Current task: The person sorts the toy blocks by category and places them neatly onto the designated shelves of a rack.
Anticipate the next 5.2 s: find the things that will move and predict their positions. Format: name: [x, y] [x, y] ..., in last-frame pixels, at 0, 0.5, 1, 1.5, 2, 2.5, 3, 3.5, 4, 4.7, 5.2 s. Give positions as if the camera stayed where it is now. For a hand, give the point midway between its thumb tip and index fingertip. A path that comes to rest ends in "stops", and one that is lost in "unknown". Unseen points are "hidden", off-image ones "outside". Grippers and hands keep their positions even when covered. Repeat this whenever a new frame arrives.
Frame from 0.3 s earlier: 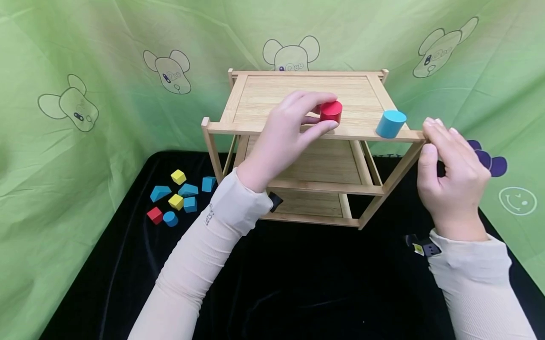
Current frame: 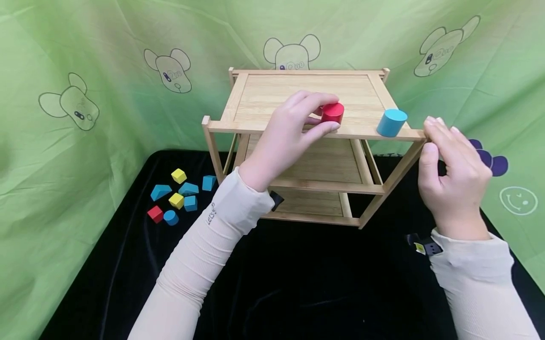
left hand: [352, 115] [352, 118] [352, 117] [352, 118] [352, 118] [340, 113] [311, 125] [273, 151] [242, 162] [211, 171] [203, 184]

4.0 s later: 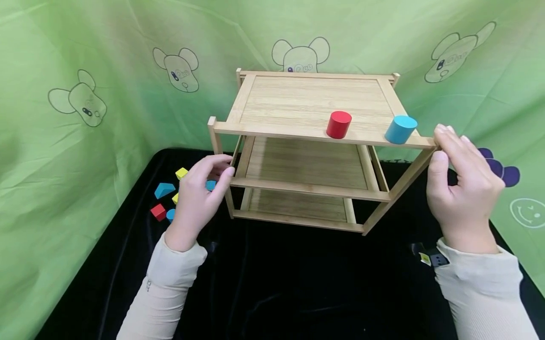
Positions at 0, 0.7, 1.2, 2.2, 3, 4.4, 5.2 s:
blue cylinder block: [170, 214] [170, 214] [170, 214] [170, 214] [175, 214] [184, 213] [187, 209]
left hand: [247, 164] [215, 172] [207, 184] [196, 203] [193, 212] [198, 216] [203, 211]

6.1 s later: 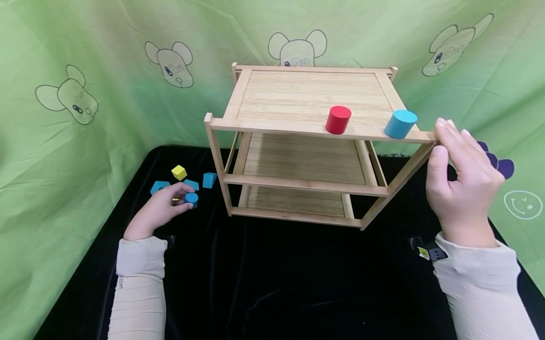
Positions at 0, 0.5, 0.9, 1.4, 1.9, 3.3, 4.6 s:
blue cylinder block: [192, 199] [196, 197] [198, 194] [201, 190] [201, 187] [206, 177] [221, 171]
left hand: [207, 198] [211, 195] [212, 194] [216, 188] [217, 185] [222, 176] [237, 170]

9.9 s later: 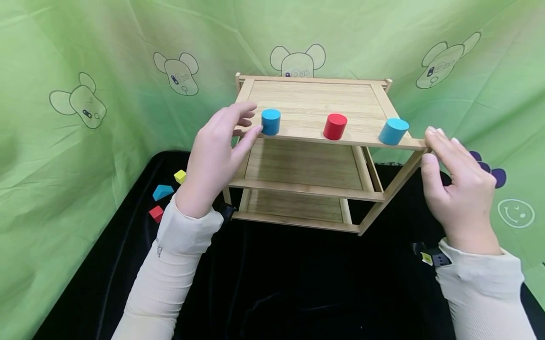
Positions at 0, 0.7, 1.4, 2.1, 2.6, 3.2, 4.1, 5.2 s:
left hand: [272, 117] [237, 140] [219, 158] [220, 164] [219, 172] [221, 176] [223, 177] [223, 182]

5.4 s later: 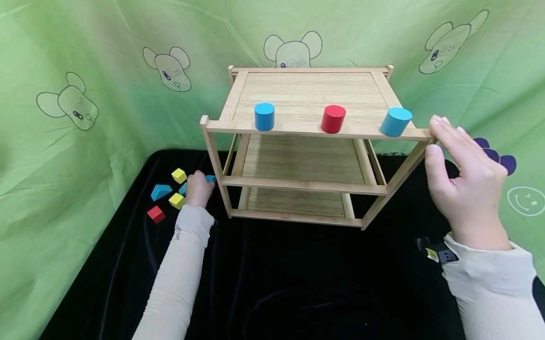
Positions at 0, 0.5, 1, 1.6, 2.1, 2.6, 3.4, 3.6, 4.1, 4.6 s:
blue triangular block: [210, 179] [211, 179] [210, 179] [210, 180] [208, 179] [204, 177] [200, 171] stops
left hand: [221, 179] [222, 179] [223, 179] [225, 178] [223, 177] [218, 174] [212, 167] stops

